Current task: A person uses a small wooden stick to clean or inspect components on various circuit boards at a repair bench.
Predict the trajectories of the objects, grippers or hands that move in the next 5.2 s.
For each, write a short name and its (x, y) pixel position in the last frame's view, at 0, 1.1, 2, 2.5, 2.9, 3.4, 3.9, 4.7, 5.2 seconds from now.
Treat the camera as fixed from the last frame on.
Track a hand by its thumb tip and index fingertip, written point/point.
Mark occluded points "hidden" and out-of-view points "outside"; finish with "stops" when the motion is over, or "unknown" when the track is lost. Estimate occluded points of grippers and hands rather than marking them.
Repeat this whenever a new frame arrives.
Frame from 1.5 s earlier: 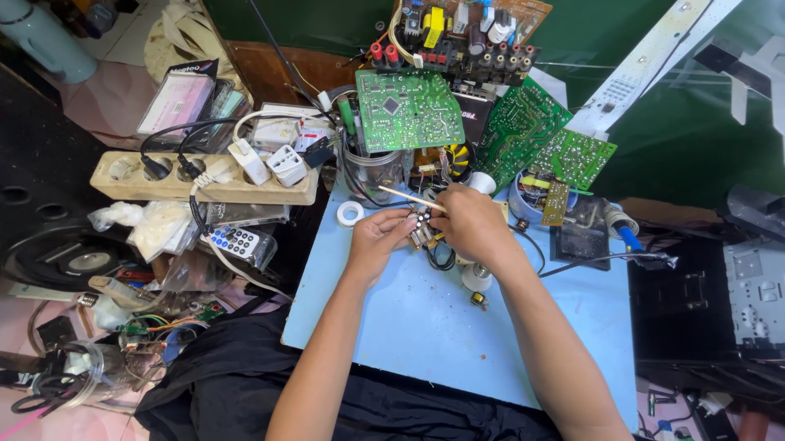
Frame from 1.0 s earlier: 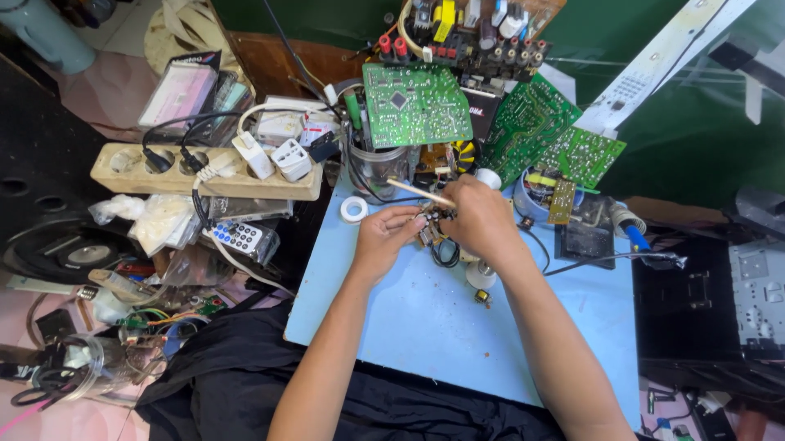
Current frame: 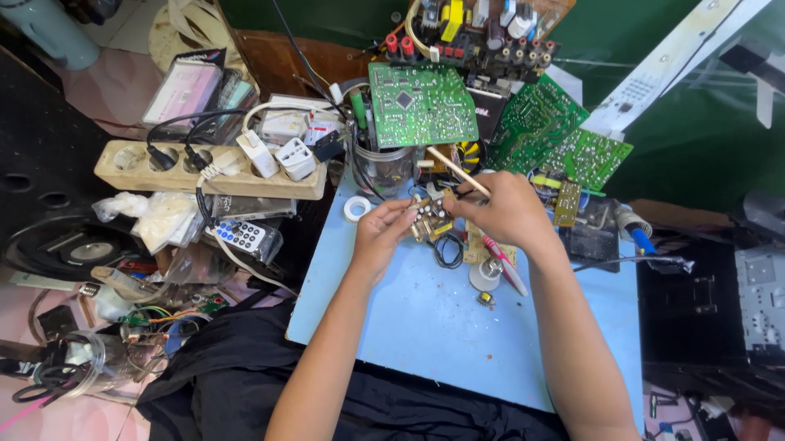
thin wooden-handled brush: (472, 181) (457, 185) (471, 173) (478, 179) (465, 189) (461, 196) (466, 200) (477, 199) (479, 202)
small brown circuit board with ribbon cables: (432, 218) (428, 212) (426, 212) (427, 221) (429, 227) (432, 230) (435, 228) (444, 243) (443, 245)
left hand: (415, 212)/(413, 201) (415, 211)/(405, 199) (407, 204)/(409, 194) (413, 210)/(413, 201) (412, 213)/(415, 201) (416, 215)/(417, 203) (421, 216)/(421, 204) (434, 226)/(434, 216) (435, 228)/(435, 217)
right hand: (449, 206)/(459, 192) (460, 197)/(449, 201) (457, 171)/(449, 175) (460, 177)/(451, 180) (450, 197)/(454, 209) (440, 212)/(442, 209) (444, 203)/(441, 197) (457, 214)/(452, 197) (453, 215)/(453, 198)

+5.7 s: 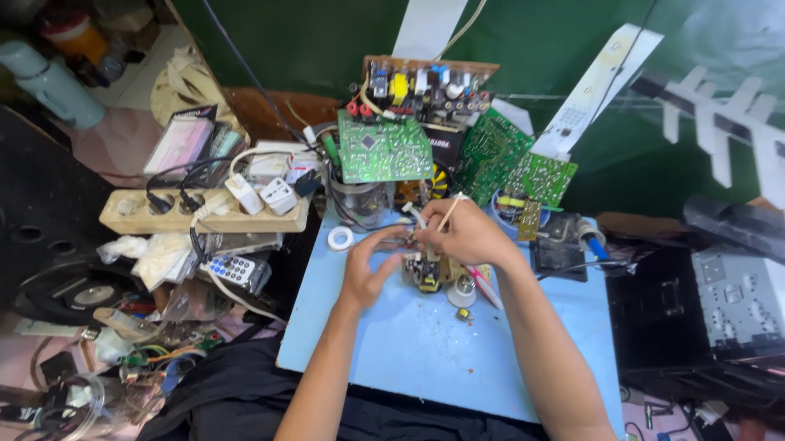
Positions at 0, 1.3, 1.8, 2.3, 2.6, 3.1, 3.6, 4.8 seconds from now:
large brown circuit board with black panel and red terminals: (424, 91) (453, 60) (445, 63) (444, 63) (446, 61) (449, 62) (446, 67) (443, 72)
left hand: (404, 253)/(406, 229) (429, 72)/(399, 3) (422, 71)/(383, 8) (425, 88)/(386, 6) (419, 89)/outside (421, 86)/outside (421, 81)/(376, 12) (419, 78)/(368, 25)

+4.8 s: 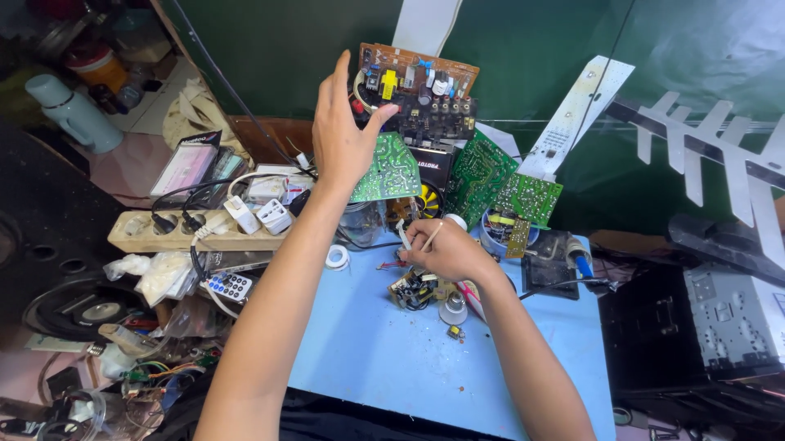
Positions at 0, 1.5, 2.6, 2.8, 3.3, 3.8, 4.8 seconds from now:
thin wooden-handled brush: (424, 246) (425, 244) (426, 244) (427, 241) (426, 240) (431, 222) (434, 214)
small brown circuit board with ribbon cables: (415, 289) (414, 288) (413, 288) (414, 281) (410, 274) (409, 256) (399, 263)
left hand: (394, 102)/(344, 55) (413, 102)/(345, 48) (410, 117)/(359, 66) (404, 180)/(404, 169) (395, 239)/(403, 233) (409, 260)/(402, 231) (410, 255)/(401, 242)
right hand: (400, 254)/(415, 252) (400, 254)/(413, 252) (400, 253)/(412, 250) (413, 247)/(410, 243) (411, 251)/(405, 248) (409, 228)/(416, 223) (413, 223)/(413, 216)

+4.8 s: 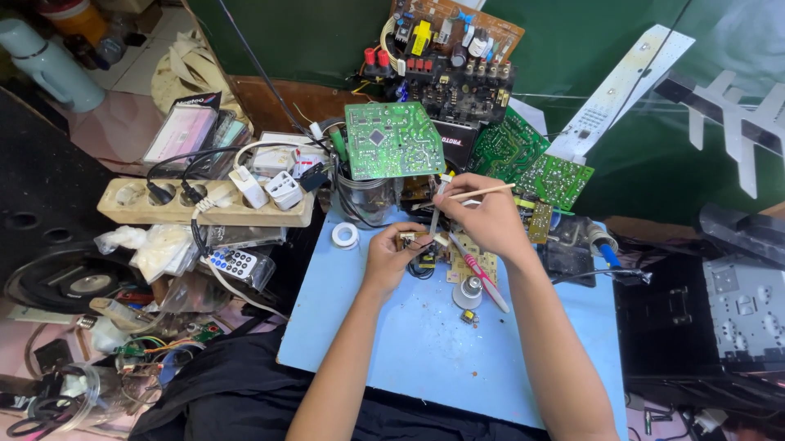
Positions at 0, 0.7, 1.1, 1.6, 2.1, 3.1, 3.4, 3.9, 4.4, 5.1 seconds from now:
thin wooden-handled brush: (464, 196) (450, 207) (457, 208) (455, 208) (457, 208) (464, 192) (475, 186) (446, 203) (447, 200) (434, 223)
left hand: (431, 238)/(421, 224) (434, 240)/(429, 233) (426, 235)/(423, 227) (429, 239)/(405, 206) (428, 237)/(407, 208) (414, 228)/(416, 229) (418, 224)/(416, 226) (416, 226)/(415, 229) (420, 230)/(419, 223) (420, 233)/(417, 225)
right hand: (440, 205)/(440, 197) (429, 209)/(426, 196) (429, 192)/(426, 189) (432, 199)/(429, 193) (434, 201)/(431, 194) (450, 203)/(442, 180) (457, 197)/(459, 180) (434, 216)/(434, 209) (436, 212)/(434, 207) (423, 234)/(419, 226)

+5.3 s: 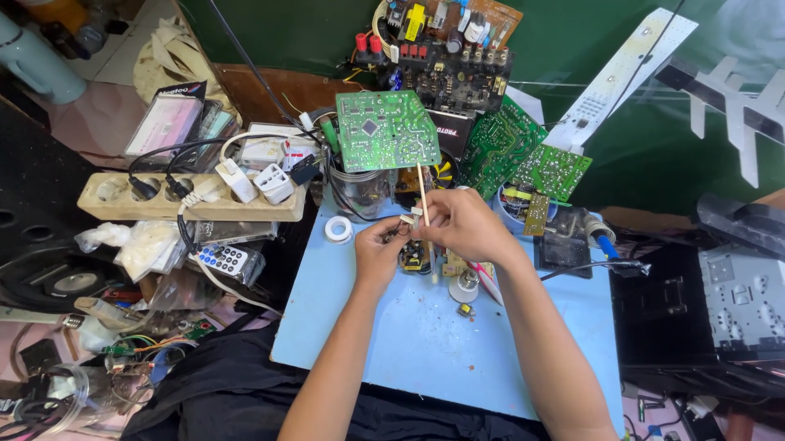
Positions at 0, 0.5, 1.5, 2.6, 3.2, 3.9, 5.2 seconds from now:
thin wooden-handled brush: (427, 220) (434, 220) (437, 204) (431, 207) (430, 198) (421, 205) (407, 230)
left hand: (411, 227)/(407, 219) (418, 224)/(410, 218) (432, 240)/(422, 231) (404, 215)/(415, 215) (397, 214)/(387, 202) (392, 214)/(383, 207) (408, 230)/(410, 223)
right hand: (418, 235)/(417, 223) (425, 235)/(423, 220) (429, 213)/(429, 200) (424, 214)/(418, 209) (422, 210)/(417, 204) (418, 216)/(415, 210) (407, 233)/(408, 231)

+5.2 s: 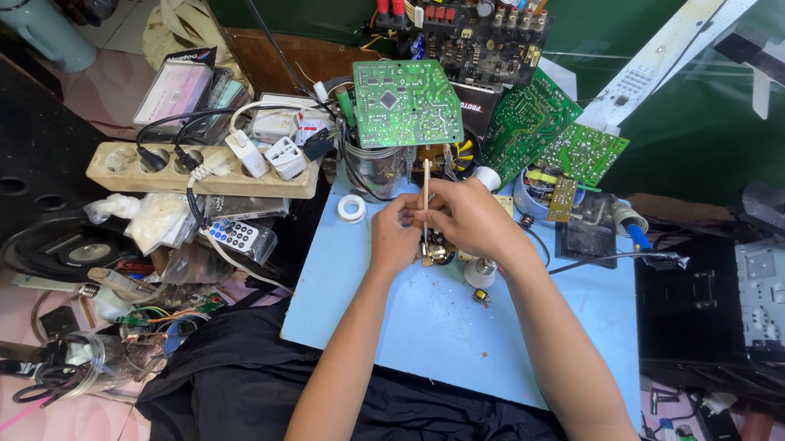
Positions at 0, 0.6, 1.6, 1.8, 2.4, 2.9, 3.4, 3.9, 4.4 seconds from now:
thin wooden-handled brush: (426, 211) (437, 194) (466, 184) (465, 179) (457, 178) (472, 166) (459, 176) (466, 172) (455, 171)
left hand: (424, 211)/(427, 204) (430, 206)/(430, 200) (439, 210)/(426, 196) (441, 211)/(425, 192) (442, 214)/(426, 196) (442, 213)/(434, 201) (446, 218)/(441, 207) (428, 201)/(425, 194) (432, 204)/(418, 177)
right hand: (425, 214)/(426, 212) (433, 201)/(425, 198) (453, 196)/(452, 197) (450, 199)/(449, 195) (442, 196)/(439, 186) (450, 181)/(453, 169) (443, 191)/(437, 176) (447, 189)/(445, 173) (438, 178)/(437, 175)

